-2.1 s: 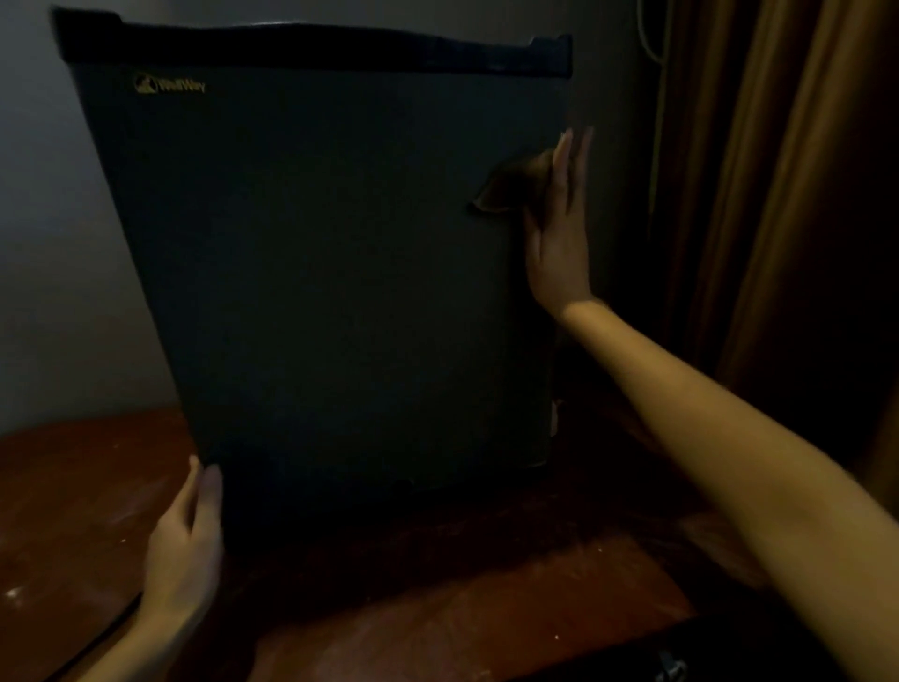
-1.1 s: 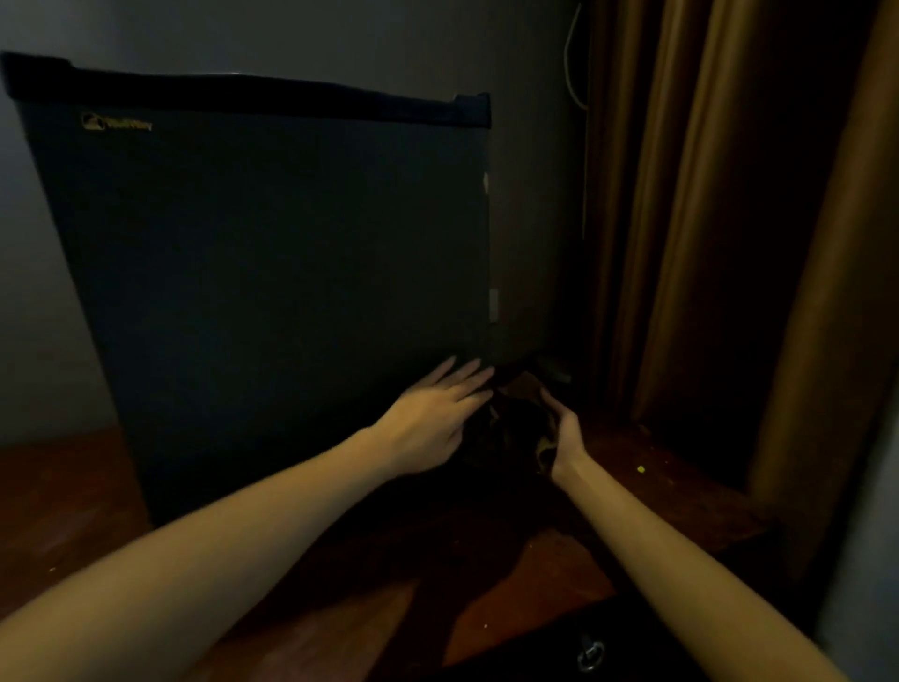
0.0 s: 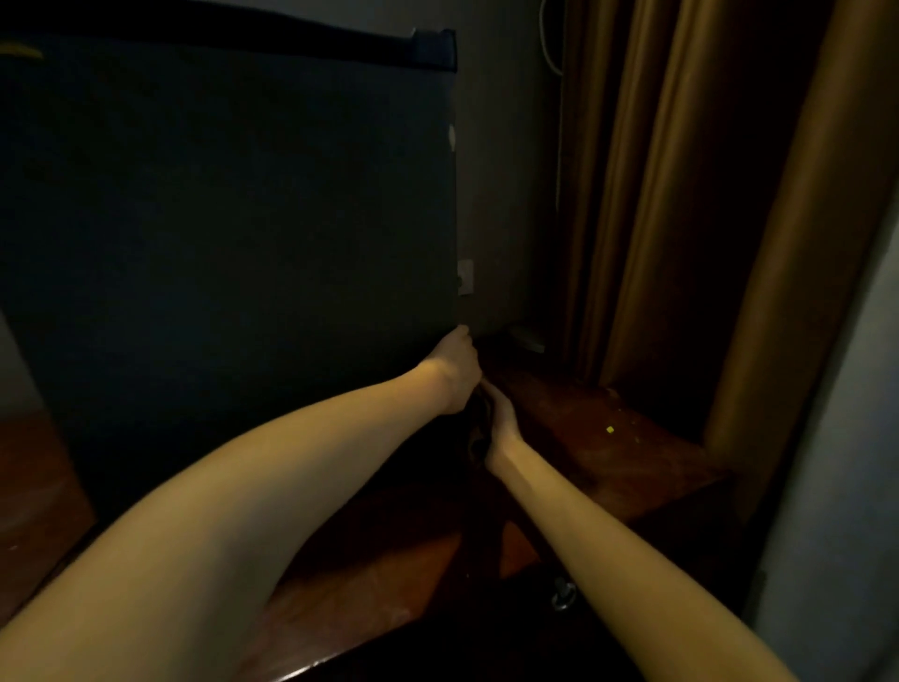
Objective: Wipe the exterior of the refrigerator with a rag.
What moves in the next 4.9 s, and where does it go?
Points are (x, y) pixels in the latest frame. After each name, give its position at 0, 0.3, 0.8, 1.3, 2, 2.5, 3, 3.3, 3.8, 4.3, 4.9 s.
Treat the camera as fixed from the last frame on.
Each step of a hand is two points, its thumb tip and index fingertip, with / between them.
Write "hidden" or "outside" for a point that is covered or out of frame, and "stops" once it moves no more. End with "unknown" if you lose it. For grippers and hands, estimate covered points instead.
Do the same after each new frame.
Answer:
dark gray mini refrigerator: (239, 253) (159, 268) (104, 287) (146, 309) stops
brown rag: (480, 422) (437, 462) (263, 545) (308, 275) outside outside (115, 12) outside outside outside outside
left hand: (466, 388)/(457, 369) (424, 430)/(419, 406) (239, 551)/(254, 511) (59, 222)/(102, 98) outside outside outside outside outside outside outside
right hand: (484, 380)/(456, 381) (452, 418)/(420, 411) (287, 511)/(274, 496) (298, 261)/(339, 228) (74, 53)/outside outside outside outside outside outside outside

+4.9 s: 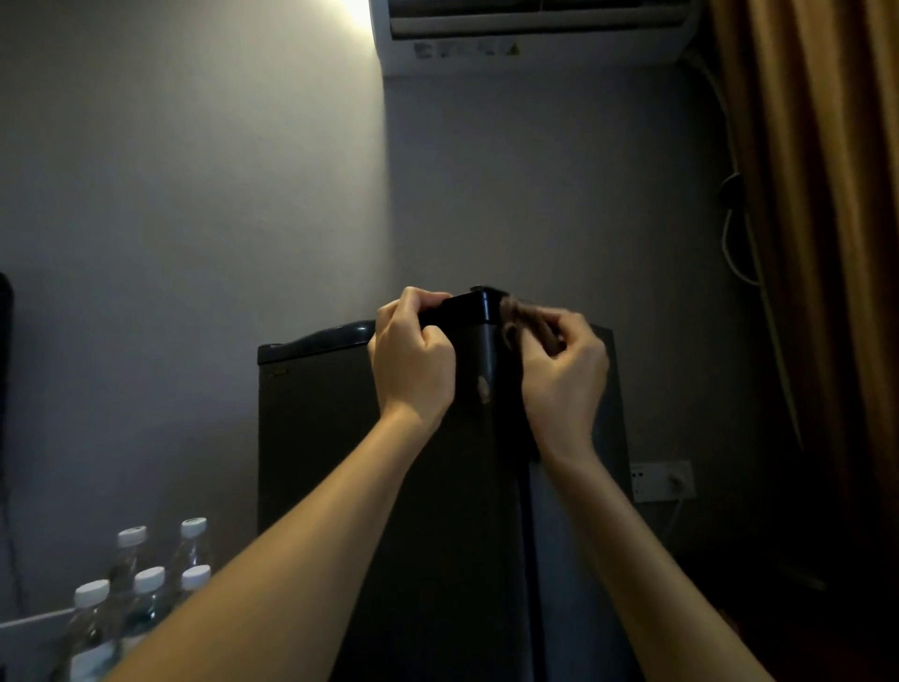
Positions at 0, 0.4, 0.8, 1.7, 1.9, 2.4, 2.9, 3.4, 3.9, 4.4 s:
brown rag: (527, 326) (531, 340) (572, 333) (488, 503) (512, 604) (498, 600) (490, 429) outside (503, 626) outside
left hand: (424, 332)/(449, 303) (429, 332)/(451, 302) (436, 424)/(439, 346) (439, 559)/(444, 452) (450, 623)/(456, 508) outside/(450, 557) outside/(451, 558) outside/(454, 646) outside outside
right hand: (517, 329)/(520, 311) (517, 337)/(514, 320) (575, 321)/(567, 288) (487, 558)/(476, 506) (512, 668)/(495, 601) (507, 647)/(504, 579) (491, 452)/(501, 398) outside (499, 651)/(525, 569) outside

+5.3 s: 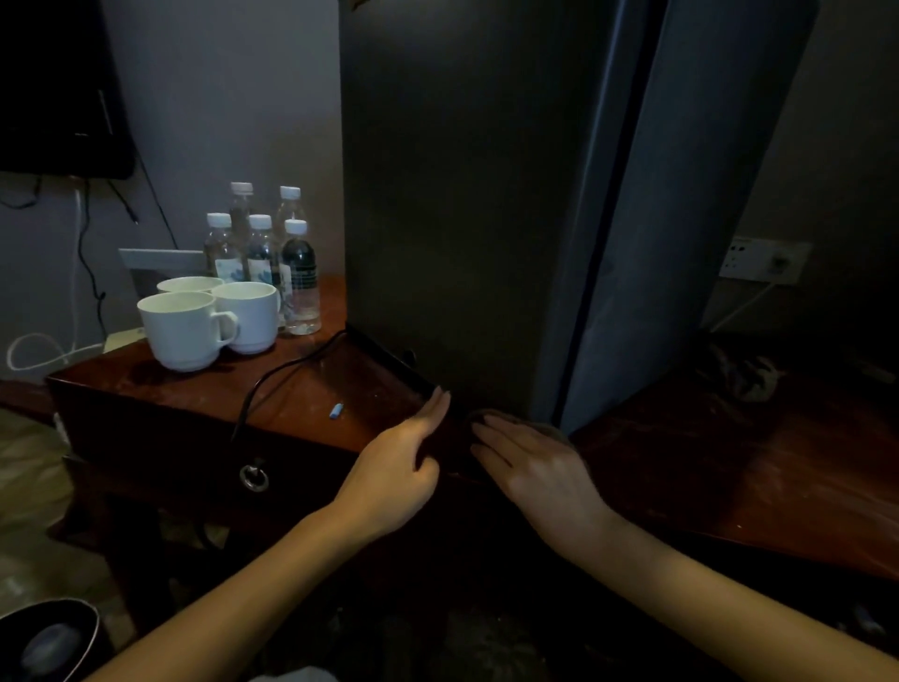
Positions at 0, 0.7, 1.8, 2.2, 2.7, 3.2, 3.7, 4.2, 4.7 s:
brown rag: (513, 422) (470, 398) (564, 432) (549, 431) (550, 385) (534, 456) (537, 465) (707, 26) (627, 30)
left hand: (428, 456)/(449, 382) (391, 466)/(406, 384) (500, 482)/(493, 410) (503, 481)/(494, 408) (499, 477)/(498, 410) (503, 473)/(495, 409) (464, 466)/(457, 393) (542, 215)/(546, 95) (558, 63)/outside
right hand: (495, 491)/(477, 468) (417, 405)/(402, 378) (574, 441)/(579, 404) (556, 450)/(560, 427) (554, 400)/(563, 383) (534, 477)/(515, 448) (541, 504)/(537, 477) (710, 45)/outside (597, 97)/(624, 31)

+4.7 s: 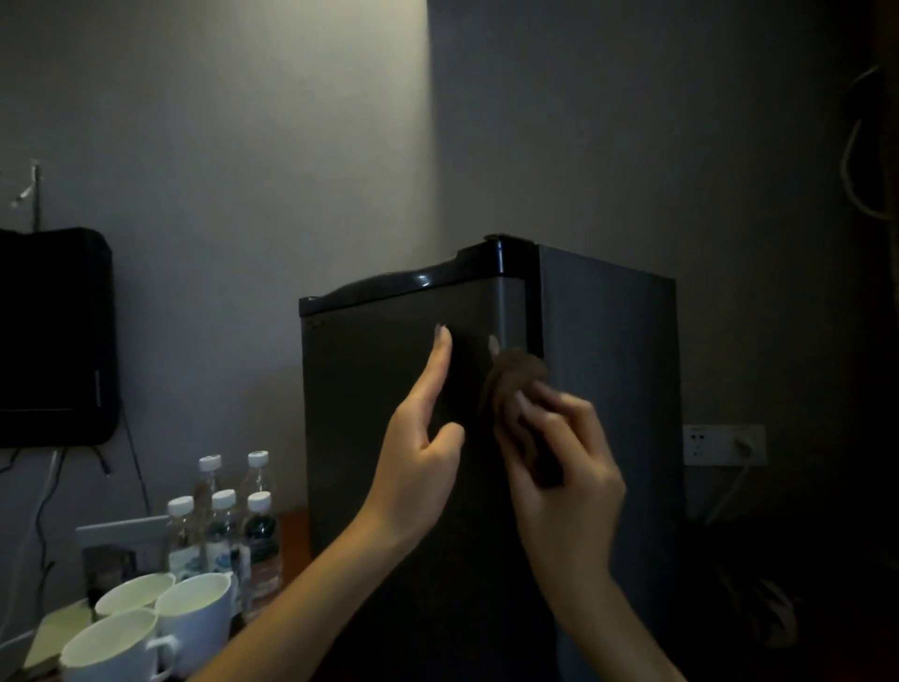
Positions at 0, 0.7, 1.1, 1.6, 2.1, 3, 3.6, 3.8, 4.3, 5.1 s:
brown rag: (514, 394) (524, 413) (535, 605) outside outside (542, 291) (549, 290) (549, 348) (549, 330) (555, 367)
left hand: (461, 432)/(444, 332) (484, 501)/(471, 395) outside/(482, 554) outside/(497, 660) outside/(494, 678) (491, 284)/(478, 229) (494, 282)/(482, 226) (494, 282)/(480, 230) (491, 310)/(475, 249) (499, 410)/(473, 350)
right hand: (504, 442)/(511, 398) (503, 437)/(518, 405) (520, 655)/(524, 597) outside outside (538, 301)/(541, 273) (535, 291)/(540, 276) (536, 351)/(543, 336) (540, 327)/(543, 317) (549, 357)/(550, 353)

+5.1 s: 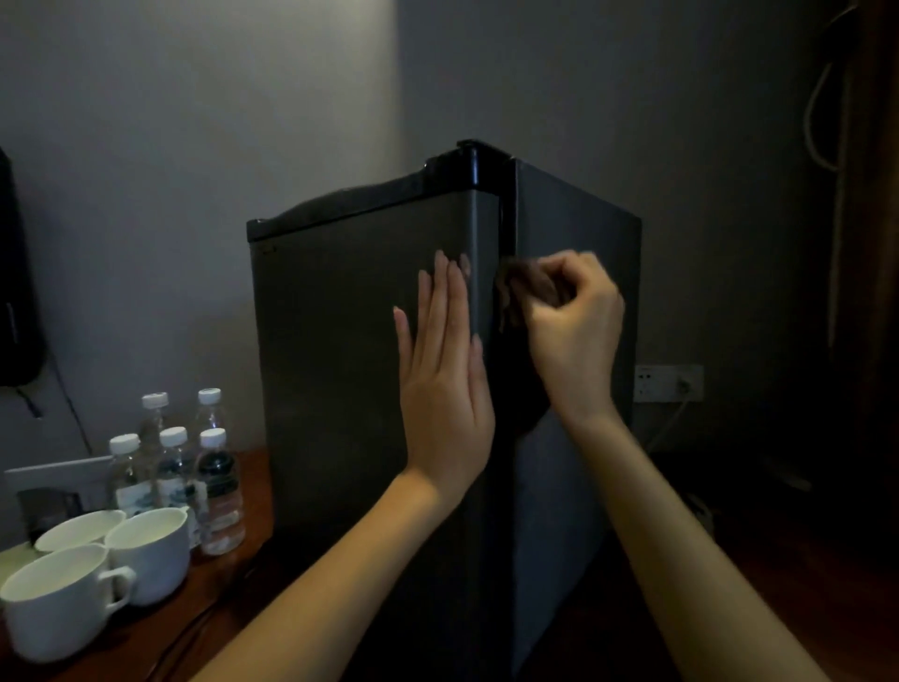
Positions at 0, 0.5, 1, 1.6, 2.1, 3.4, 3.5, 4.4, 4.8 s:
brown rag: (527, 293) (527, 447) (530, 619) (530, 634) (522, 667) (524, 572) (525, 641) (531, 207) (527, 409)
left hand: (469, 334)/(444, 271) (469, 401)/(443, 339) (470, 457)/(441, 398) (465, 459)/(442, 402) (467, 461)/(439, 402) (465, 443)/(442, 382) stops
right hand: (521, 283)/(523, 277) (516, 438)/(514, 426) (521, 621)/(510, 607) (516, 631)/(512, 619) outside/(508, 655) (519, 573)/(513, 558) (520, 636)/(510, 621) (527, 231)/(530, 210) (526, 406)/(522, 391)

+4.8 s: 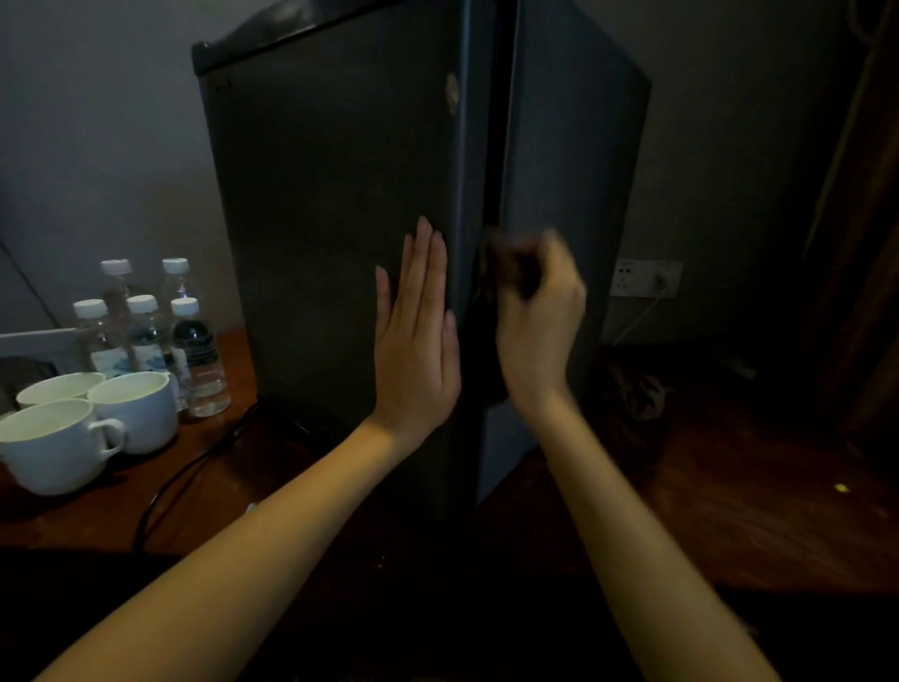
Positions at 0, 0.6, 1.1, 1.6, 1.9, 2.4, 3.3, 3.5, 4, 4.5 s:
brown rag: (508, 270) (487, 503) (544, 302) (531, 43) (520, 230) (489, 495) (650, 63) outside (569, 45) (561, 82)
left hand: (445, 303)/(423, 236) (442, 302)/(420, 239) (457, 250)/(438, 165) (471, 185)/(451, 78) (471, 183)/(449, 82) (470, 200)/(447, 107) outside outside outside outside
right hand: (507, 268)/(504, 251) (493, 495)/(479, 479) (530, 290)/(534, 260) (522, 32)/(517, 8) (497, 225)/(504, 223) (486, 491)/(476, 475) (668, 12)/outside outside (543, 44)/(546, 16) (531, 74)/(536, 56)

